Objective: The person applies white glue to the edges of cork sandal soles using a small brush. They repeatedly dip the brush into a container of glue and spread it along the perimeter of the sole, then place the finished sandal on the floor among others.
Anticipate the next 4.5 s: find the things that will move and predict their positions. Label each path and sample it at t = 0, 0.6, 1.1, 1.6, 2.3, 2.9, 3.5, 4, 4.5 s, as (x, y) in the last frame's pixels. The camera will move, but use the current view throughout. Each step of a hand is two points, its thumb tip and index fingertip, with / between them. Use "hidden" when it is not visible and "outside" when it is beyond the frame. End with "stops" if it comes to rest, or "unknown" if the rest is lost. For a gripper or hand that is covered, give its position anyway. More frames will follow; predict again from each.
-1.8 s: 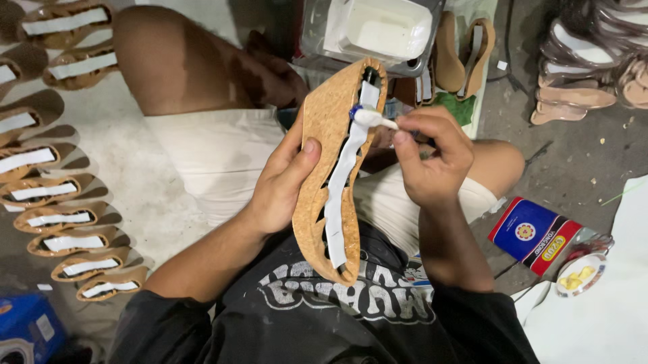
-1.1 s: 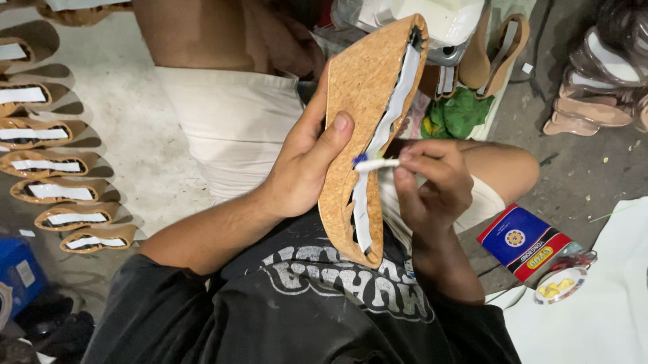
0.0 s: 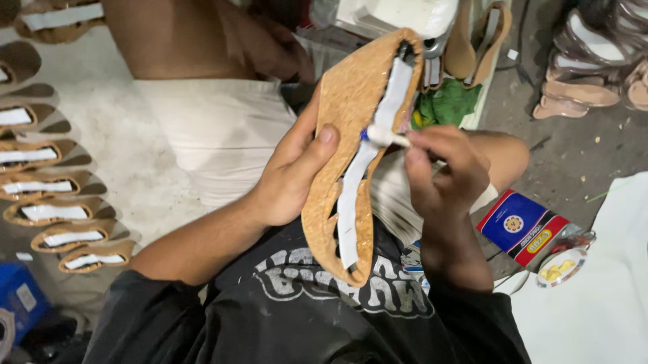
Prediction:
white and blue toothbrush: (395, 139) (384, 117) (417, 19) (373, 159) (374, 166) (381, 198) (507, 176) (544, 90) (426, 4)
cork wedge sole with white strip: (359, 157) (301, 105) (297, 91) (369, 104) (380, 109) (385, 114) (376, 112) (403, 88) (264, 27)
left hand: (332, 132)/(341, 78) (264, 80)/(304, 80) (250, 92)/(309, 96) (327, 110)/(334, 61) (335, 118)/(345, 68) (336, 116)/(351, 70) (316, 95)/(369, 106) (264, 110)/(330, 77) (268, 122)/(193, 56)
right hand: (416, 146)/(420, 137) (402, 120)/(404, 115) (439, 34)/(440, 23) (388, 163)/(390, 151) (389, 164)/(396, 156) (396, 183)/(397, 177) (453, 151)/(473, 130) (465, 101)/(471, 78) (444, 23)/(446, 8)

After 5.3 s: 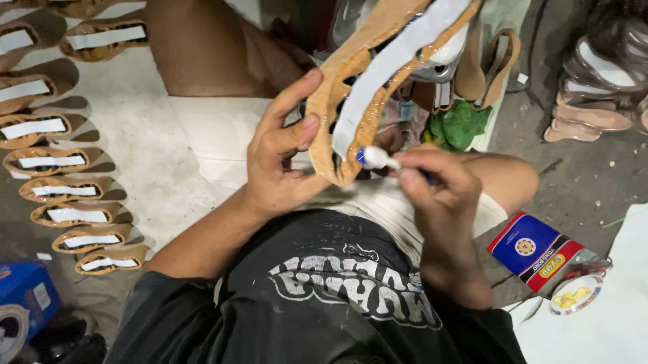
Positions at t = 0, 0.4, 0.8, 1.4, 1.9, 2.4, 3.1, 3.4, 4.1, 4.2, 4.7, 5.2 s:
white and blue toothbrush: (390, 162) (382, 172) (386, 173) (408, 166) (395, 130) (596, 119) (485, 173) (414, 116) (459, 78) (448, 77) (444, 94) (514, 29)
cork wedge sole with white strip: (383, 76) (405, 86) (414, 88) (394, 88) (355, 96) (394, 90) (339, 23) (225, 23) outside outside (115, 41) (115, 41)
left hand: (352, 171)/(316, 123) (365, 176)/(336, 128) (367, 180)/(342, 128) (362, 179)/(320, 128) (355, 191)/(295, 142) (269, 113)/(295, 87) (334, 123)/(287, 34) (263, 103)/(195, 44) (125, 128)/(114, 116) (116, 125)/(105, 112) (155, 115)/(148, 98) (219, 96)/(232, 86)
right hand: (406, 173)/(404, 158) (397, 175)/(400, 165) (401, 174)/(405, 165) (416, 174)/(419, 164) (409, 149)/(411, 140) (488, 133)/(503, 79) (387, 127)/(424, 89) (332, 112)/(358, 74) (402, 85)/(412, 68) (394, 88)/(404, 72) (394, 96)/(406, 84) (479, 24)/(481, 30)

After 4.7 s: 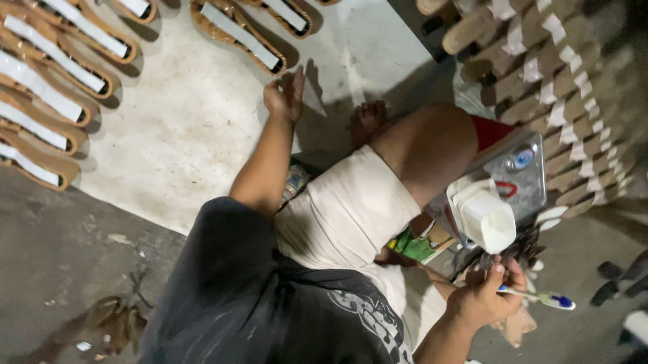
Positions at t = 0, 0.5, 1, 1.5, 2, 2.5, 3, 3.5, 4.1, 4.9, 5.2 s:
white and blue toothbrush: (537, 296) (535, 254) (477, 230) (455, 238) (548, 328) (538, 237) (533, 243) (513, 264) (512, 275) (514, 285) (540, 276)
cork wedge sole with white strip: hidden hidden hidden hidden (525, 277) (461, 233) (460, 234) (488, 291) (491, 298) (506, 305) (502, 303)
left hand: (273, 70)/(282, 53) (343, 114)/(355, 115) (376, 103)/(373, 103) (446, 119)/(427, 102) (519, 235)/(520, 185) (472, 209)/(467, 224) (469, 206)/(470, 233) (507, 272)/(492, 262) (512, 280)/(497, 267) (529, 290)/(514, 270) (523, 283)/(507, 272)
right hand: (501, 265)/(509, 263) (524, 236)/(518, 236) (477, 217)/(486, 226) (450, 218)/(446, 231) (520, 298)/(524, 314) (533, 255)/(544, 251) (538, 265)/(541, 259) (507, 279)/(519, 276) (516, 287)/(527, 289) (520, 293)/(531, 298) (533, 292)/(544, 291)

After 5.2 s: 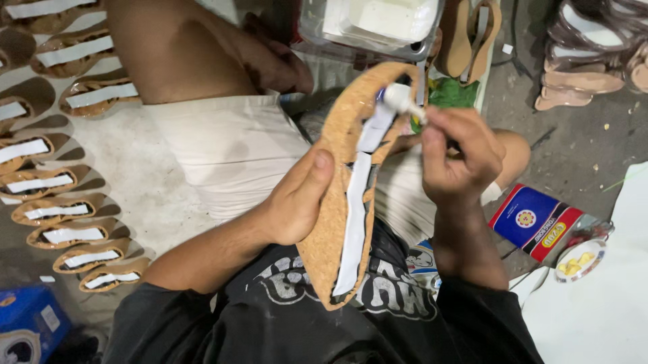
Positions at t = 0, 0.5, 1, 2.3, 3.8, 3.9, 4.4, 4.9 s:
white and blue toothbrush: (410, 106) (436, 52) (431, 58) (393, 173) hidden (446, 20) (393, 150) (391, 186)
cork wedge sole with white strip: (354, 184) (320, 120) (319, 113) (372, 118) (327, 75) (325, 79) (356, 97) (354, 106)
left hand: (322, 154)/(362, 139) (287, 102)/(339, 114) (292, 112)/(321, 98) (349, 134)/(350, 83) (298, 96)/(319, 71) (295, 96)/(315, 70) (333, 120)/(332, 72) (335, 121)/(330, 73)
right hand: (426, 129)/(426, 119) (447, 82)/(448, 74) (455, 65)/(460, 58) (409, 165)/(416, 159) (455, 20)/(451, 9) (466, 45)/(468, 38) (406, 155)/(407, 143) (409, 172)/(415, 166)

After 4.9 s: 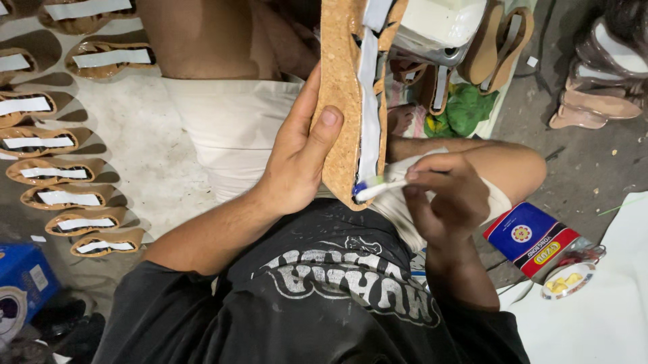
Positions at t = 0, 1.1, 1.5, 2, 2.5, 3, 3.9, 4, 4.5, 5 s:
white and blue toothbrush: (390, 186) (411, 198) (432, 7) (479, 96) (409, 138) (404, 149) (412, 163) (412, 167) (415, 136) (407, 173)
cork wedge sole with white strip: (356, 99) (372, 102) (298, 73) (315, 111) (364, 149) (365, 158) (367, 166) (370, 166) (366, 172) (372, 166)
left hand: (336, 114)/(333, 60) (336, 110)/(352, 76) (296, 160)/(297, 64) (281, 124)/(287, 45) (336, 174)/(351, 100) (341, 172)/(364, 100) (340, 156)/(371, 88) (341, 153)/(373, 87) (340, 153)/(369, 89) (334, 129)/(364, 80)
right hand: (409, 173)/(417, 168) (441, 178)/(440, 166) (449, 14)/(450, 3) (491, 113)/(497, 100) (423, 153)/(432, 139) (430, 152)/(439, 142) (433, 154)/(442, 144) (433, 160)/(439, 150) (446, 135)/(453, 124) (424, 164)/(432, 155)

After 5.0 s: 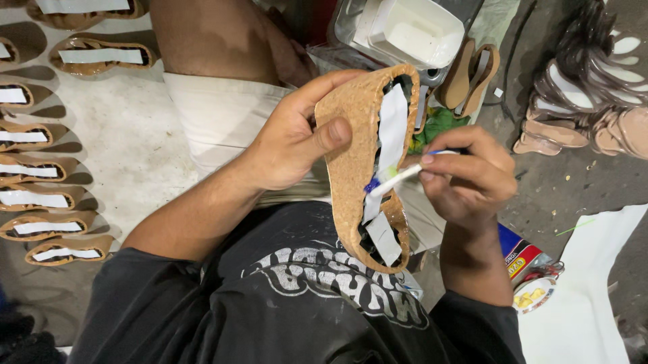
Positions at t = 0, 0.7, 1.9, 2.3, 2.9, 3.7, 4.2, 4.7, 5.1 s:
white and blue toothbrush: (403, 176) (436, 22) (387, 151) (398, 149) (383, 172) (414, 99) (360, 179) (410, 134) (447, 102)
cork wedge sole with white strip: (373, 167) (324, 109) (372, 130) (371, 126) (378, 124) (357, 130) (332, 109) (332, 88) (342, 94)
left hand: (340, 129)/(366, 85) (299, 76)/(340, 96) (345, 120)/(366, 87) (346, 125)/(355, 80) (354, 119)/(357, 76) (321, 101)/(344, 73) (299, 81)/(329, 64) (282, 83)/(338, 97) (289, 91)/(337, 96)
right hand: (419, 168)/(427, 159) (456, 24)/(459, 12) (402, 153)/(411, 147) (415, 154)/(422, 147) (400, 171)/(408, 165) (427, 125)/(436, 119) (384, 171)/(384, 163) unknown

